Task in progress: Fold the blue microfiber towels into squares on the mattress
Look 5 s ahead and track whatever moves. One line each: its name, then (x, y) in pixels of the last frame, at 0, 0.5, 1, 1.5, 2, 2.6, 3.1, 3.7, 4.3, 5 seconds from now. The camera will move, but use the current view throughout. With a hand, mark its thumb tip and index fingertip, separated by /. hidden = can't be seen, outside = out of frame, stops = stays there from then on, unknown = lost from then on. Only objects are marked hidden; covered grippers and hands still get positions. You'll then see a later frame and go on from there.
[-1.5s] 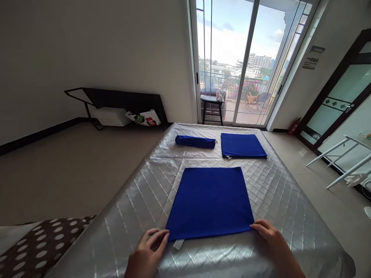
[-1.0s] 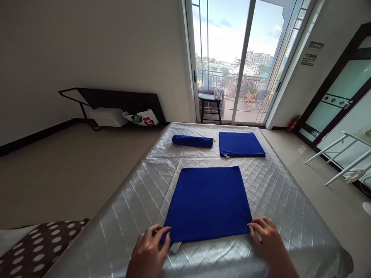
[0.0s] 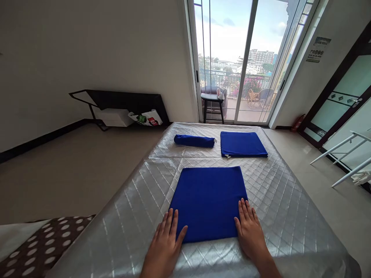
left hand: (184, 228)/(177, 209) (187, 225)/(182, 206) (233, 194)/(230, 180) (186, 188)/(179, 178) (186, 189)/(180, 178) (222, 183)/(220, 172) (200, 175)/(196, 167) (192, 177)/(187, 168) (193, 177)/(188, 168) (198, 176)/(193, 167)
right hand: (234, 217)/(237, 201) (229, 193)/(233, 181) (234, 192)/(235, 181) (234, 191)/(236, 181) (229, 173)/(234, 166) (231, 175)/(233, 166) stops

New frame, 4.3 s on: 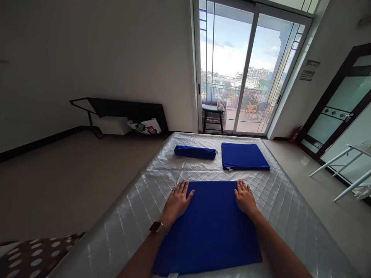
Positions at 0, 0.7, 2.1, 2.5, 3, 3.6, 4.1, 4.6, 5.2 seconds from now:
left hand: (193, 191)/(188, 181) (199, 191)/(193, 180) (192, 193)/(187, 182) (193, 192)/(186, 182) (239, 194)/(236, 184) (196, 191)/(190, 180) (197, 191)/(190, 181) (201, 187)/(196, 180) (201, 186)/(201, 180)
right hand: (235, 189)/(237, 180) (235, 189)/(237, 180) (236, 189)/(236, 180) (235, 189)/(237, 180) (235, 191)/(235, 181) (235, 189)/(236, 179) (233, 189)/(236, 180) (243, 183)/(241, 177) (241, 180)/(239, 178)

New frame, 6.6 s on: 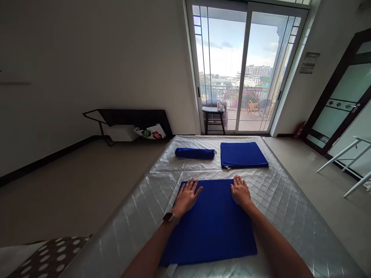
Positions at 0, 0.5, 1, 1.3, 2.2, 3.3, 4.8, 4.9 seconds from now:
left hand: (202, 188)/(200, 180) (197, 189)/(192, 179) (239, 191)/(237, 181) (214, 193)/(211, 183) (190, 197)/(190, 186) (192, 235)/(190, 214) unknown
right hand: (231, 184)/(233, 175) (232, 187)/(235, 178) (230, 191)/(232, 179) (231, 188)/(234, 178) (234, 211)/(238, 197) (235, 227)/(238, 210) (253, 244)/(247, 246) (253, 239)/(247, 241)

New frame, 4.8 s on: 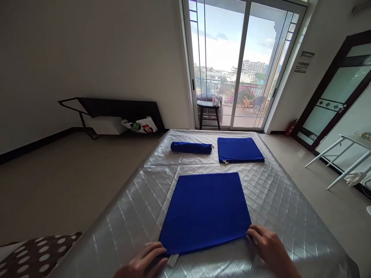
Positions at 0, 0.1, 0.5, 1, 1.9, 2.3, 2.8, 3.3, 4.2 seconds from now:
blue microfiber towel: (208, 211) (208, 210) (208, 203) (232, 220) (240, 150) stops
blue microfiber towel: (191, 148) (191, 148) (191, 148) (191, 148) (191, 148) (191, 148) (191, 148) (189, 146) (205, 158)
right hand: (251, 232)/(245, 234) (251, 227)/(246, 229) (260, 215)/(252, 211) (294, 174)/(286, 167) (262, 157)/(258, 156) (262, 159)/(259, 158) (261, 159)/(259, 160) (207, 153)/(205, 144) (208, 154)/(210, 143)

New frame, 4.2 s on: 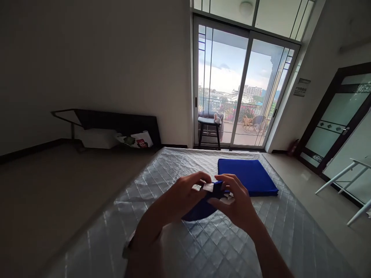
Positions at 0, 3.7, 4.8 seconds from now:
blue microfiber towel: (203, 202) outside outside
left hand: (209, 187)/(212, 186) outside (129, 222)/(136, 221)
right hand: (209, 198)/(212, 178) (319, 272)/(308, 269) (281, 210)/(276, 209)

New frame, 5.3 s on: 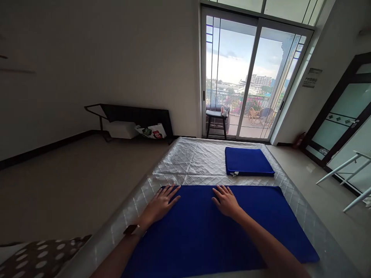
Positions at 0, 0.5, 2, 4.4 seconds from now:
left hand: (179, 197)/(180, 186) (178, 196)/(179, 185) (174, 195)/(176, 185) (161, 221)/(167, 205)
right hand: (213, 197)/(212, 188) (269, 191)/(271, 184) (270, 195)/(273, 190) (273, 217)/(275, 204)

